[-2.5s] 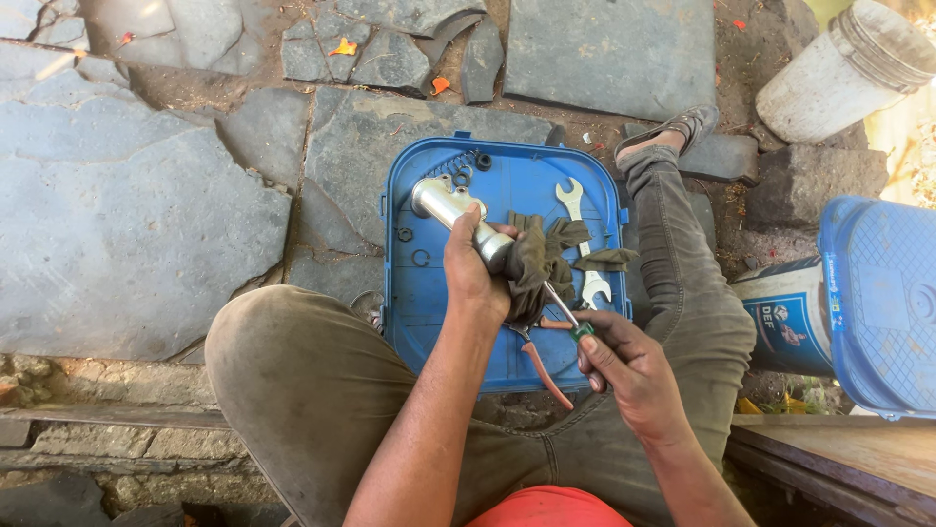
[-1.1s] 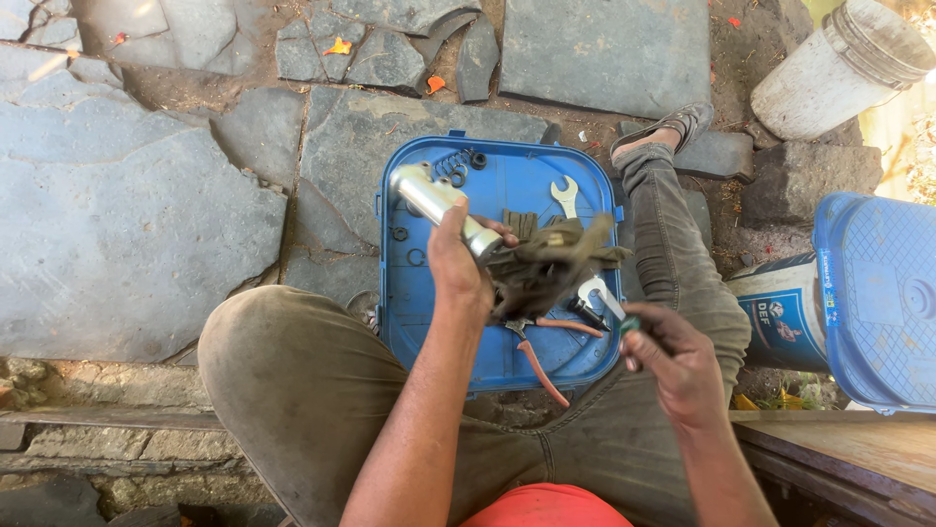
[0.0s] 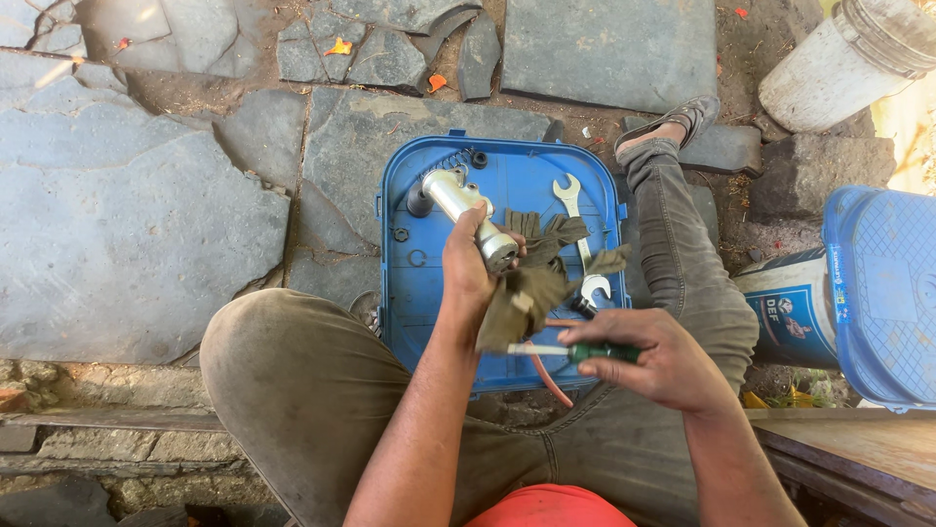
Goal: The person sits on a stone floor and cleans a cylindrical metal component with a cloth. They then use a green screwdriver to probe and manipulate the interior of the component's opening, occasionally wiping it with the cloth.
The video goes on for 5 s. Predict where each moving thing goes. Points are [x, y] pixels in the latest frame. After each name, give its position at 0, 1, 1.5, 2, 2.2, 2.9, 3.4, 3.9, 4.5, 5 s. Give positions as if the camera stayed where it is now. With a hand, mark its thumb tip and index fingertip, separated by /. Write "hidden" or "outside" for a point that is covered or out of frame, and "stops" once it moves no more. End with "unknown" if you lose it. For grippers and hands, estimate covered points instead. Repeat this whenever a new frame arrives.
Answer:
silver metal cylinder: [469, 217] [490, 214] [466, 211] [460, 213] [462, 211] [464, 214] [468, 206] [473, 209] [484, 207] [492, 209]
dark olive cloth: [529, 285] [518, 333] [515, 329] [517, 334] [514, 339] stops
green-handled screwdriver: [575, 351] [611, 283] [630, 297] [580, 313] [567, 313] [559, 313] [554, 314] [566, 311] [576, 308] [577, 309]
left hand: [477, 204]/[500, 214] [507, 211]/[515, 228] [478, 203]/[487, 210] [472, 204]/[481, 205] [475, 204]/[485, 205] [481, 206]/[487, 207] [492, 208]/[489, 200] [495, 211]/[493, 204] [513, 215]/[502, 204] [522, 221]/[511, 209]
right hand: [584, 373]/[569, 340] [618, 305]/[613, 273] [638, 322]/[638, 280] [582, 333]/[583, 298] [573, 334]/[574, 301] [570, 319]/[561, 302] [560, 328]/[553, 315] [570, 330]/[582, 310] [578, 323]/[582, 296] [568, 327]/[577, 292]

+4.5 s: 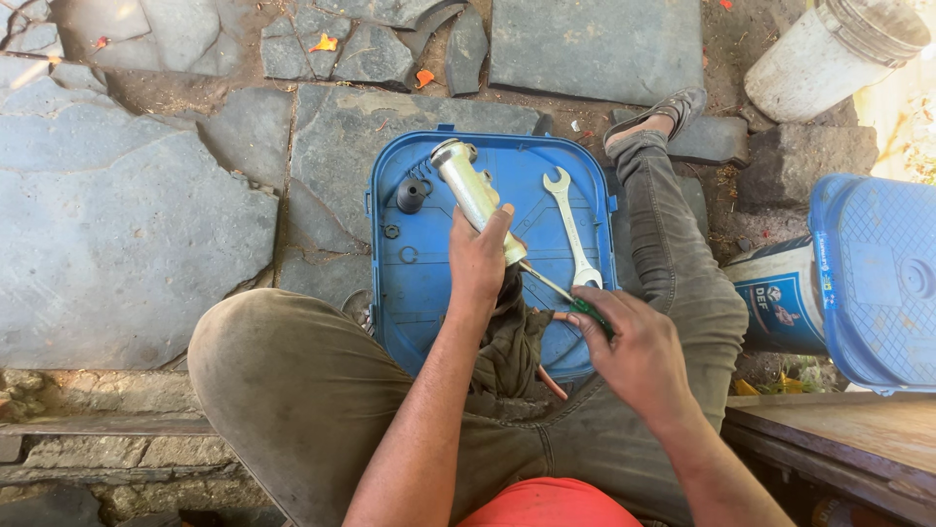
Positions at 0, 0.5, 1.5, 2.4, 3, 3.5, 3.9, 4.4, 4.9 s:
silver metal cylinder: [477, 202] [485, 204] [495, 213] [492, 210] [497, 209] [484, 217] [448, 204] [451, 212] [439, 224]
dark olive cloth: [509, 340] [507, 339] [508, 345] [508, 345] [512, 347] [511, 355] [507, 326] [502, 325] [538, 328]
green-handled screwdriver: [570, 300] [574, 302] [554, 309] [572, 306] [562, 353] [546, 324] [574, 298] [586, 329] [586, 329]
left hand: [506, 209]/[495, 199] [515, 215]/[504, 203] [510, 207]/[522, 212] [524, 224]/[517, 204] [517, 230]/[531, 195] [519, 231]/[499, 212] [483, 210]/[472, 207] [471, 210]/[476, 220] [439, 207]/[457, 209]
right hand: [573, 316]/[576, 288] [563, 319]/[571, 285] [554, 314]/[540, 313] [559, 319]/[549, 293] [541, 321]/[517, 324] [536, 313]/[528, 294] [570, 306]/[566, 288] [556, 278]/[553, 259] [599, 276]/[605, 266]

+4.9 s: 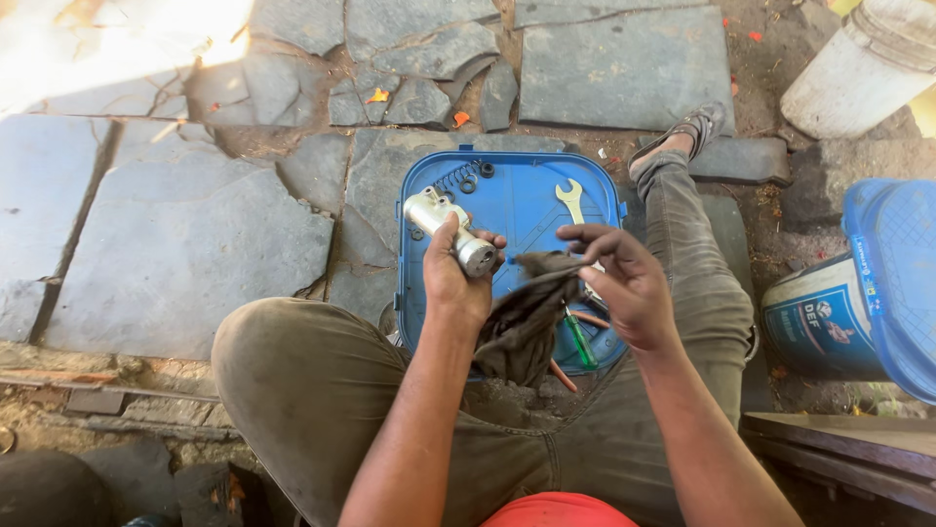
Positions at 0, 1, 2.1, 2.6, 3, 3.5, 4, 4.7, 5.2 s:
silver metal cylinder: [450, 231] [476, 294] [476, 278] [474, 278] [474, 280] [497, 264] [471, 310] [470, 303] [464, 301]
dark olive cloth: [526, 319] [532, 351] [531, 350] [526, 354] [524, 356] [529, 356] [527, 333] [516, 332] [530, 354]
left hand: [449, 216]/[466, 218] [475, 281]/[489, 285] [491, 278]/[496, 267] [492, 281]/[498, 267] [491, 284]/[498, 270] [521, 304]/[529, 243] [397, 284]/[449, 279] [401, 278]/[449, 277] [394, 271]/[446, 275]
right hand: [583, 272]/[587, 262] [530, 316]/[528, 304] [532, 301]/[534, 292] [530, 304]/[531, 298] [529, 308]/[531, 300] [559, 312]/[553, 292] [520, 345]/[523, 329] [516, 338]/[519, 325] [524, 340]/[516, 341]

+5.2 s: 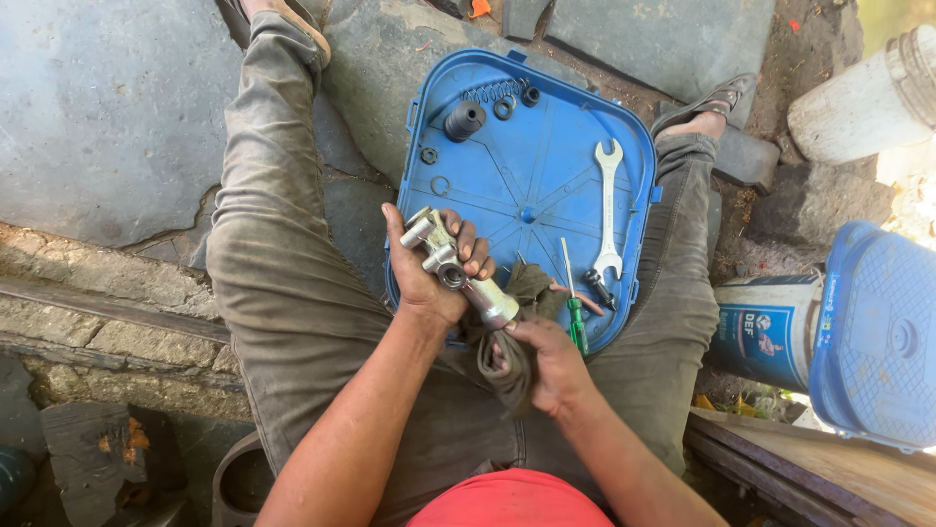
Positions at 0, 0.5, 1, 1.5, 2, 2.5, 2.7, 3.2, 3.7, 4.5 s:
silver metal cylinder: [459, 268] [491, 260] [475, 259] [461, 256] [461, 255] [468, 256] [468, 256] [467, 255] [458, 252] [459, 248]
left hand: [375, 207]/[448, 233] [415, 209]/[486, 208] [454, 217]/[487, 215] [435, 216]/[461, 216] [433, 213]/[461, 216] [447, 215]/[469, 219] [451, 215]/[471, 219] [445, 213]/[470, 219] [429, 212]/[455, 215] [433, 211]/[457, 214]
right hand: [509, 324]/[498, 321] [535, 321]/[504, 306] [520, 312]/[517, 307] [513, 308]/[519, 296] [516, 304]/[519, 297] [514, 309]/[512, 298] [520, 307]/[509, 295] [523, 304]/[521, 298] [501, 317]/[516, 296] [510, 307]/[520, 292]

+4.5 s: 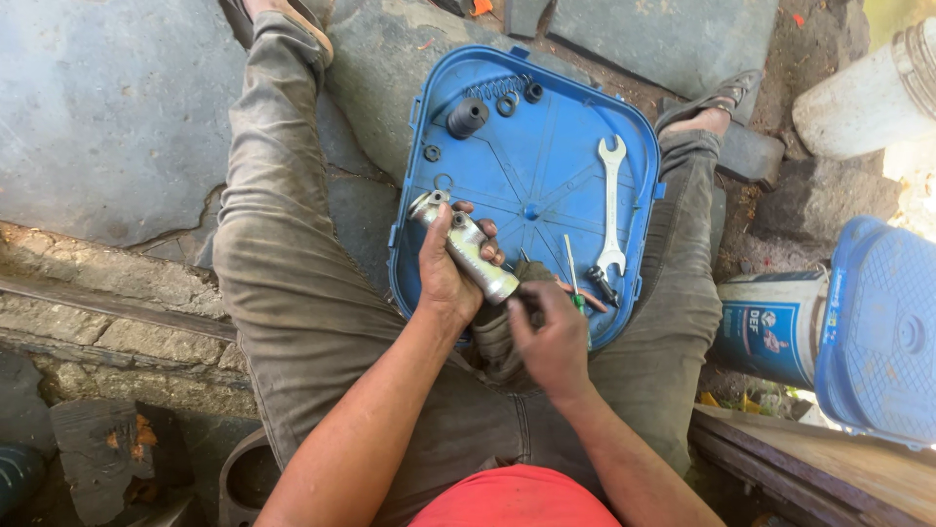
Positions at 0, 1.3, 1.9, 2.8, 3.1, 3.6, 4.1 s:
silver metal cylinder: [465, 246] [465, 246] [461, 245] [459, 245] [461, 249] [459, 248] [484, 261]
left hand: [440, 208]/[463, 212] [438, 206]/[462, 210] [436, 206]/[460, 211] [431, 206]/[455, 210] [433, 208]/[459, 212] [427, 207]/[465, 209] [465, 226]/[508, 237]
right hand: [515, 305]/[524, 290] [515, 298]/[521, 285] [519, 294]/[526, 284] [502, 306]/[516, 286] [519, 295]/[509, 293] [525, 297]/[513, 299] [546, 298]/[533, 295]

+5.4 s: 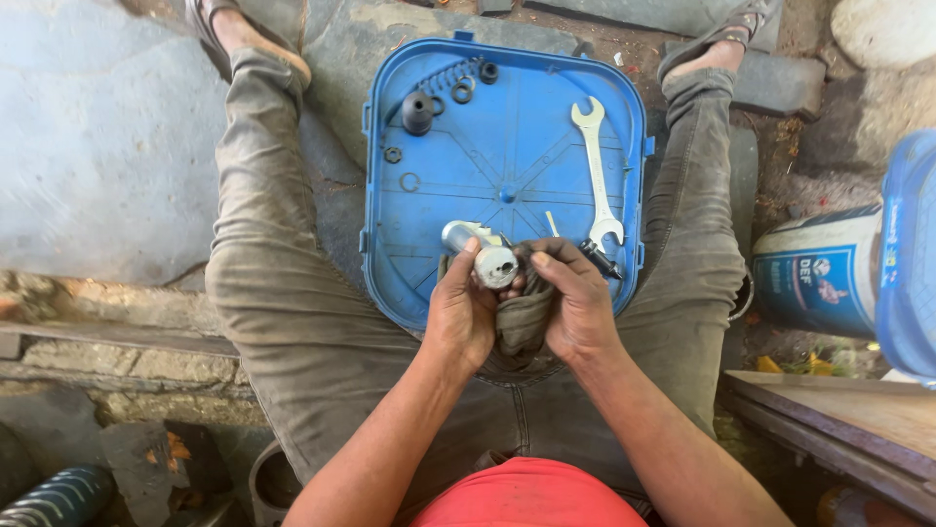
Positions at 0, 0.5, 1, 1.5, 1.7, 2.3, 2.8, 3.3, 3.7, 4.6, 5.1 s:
silver metal cylinder: [484, 255] [485, 263] [508, 253] [502, 258] [498, 254] [492, 251] [485, 259] stops
dark olive cloth: [522, 315] [545, 305] [544, 292] [537, 279] [534, 276] [522, 294] stops
left hand: [471, 239]/[498, 248] [451, 249]/[484, 235] [520, 280]/[504, 228] [516, 274]/[497, 237] [511, 269]/[489, 231] [512, 265]/[492, 222] [510, 271]/[489, 233] [505, 274]/[488, 242] stops
right hand: [542, 254]/[535, 248] [530, 248]/[525, 250] [549, 231]/[546, 229] [549, 235]/[543, 231] [549, 237]/[545, 232] [520, 260]/[514, 256] [515, 261]/[507, 257] [511, 271]/[509, 255] [696, 254]/[727, 231] [620, 292]/[623, 283] [548, 200]/[554, 188]

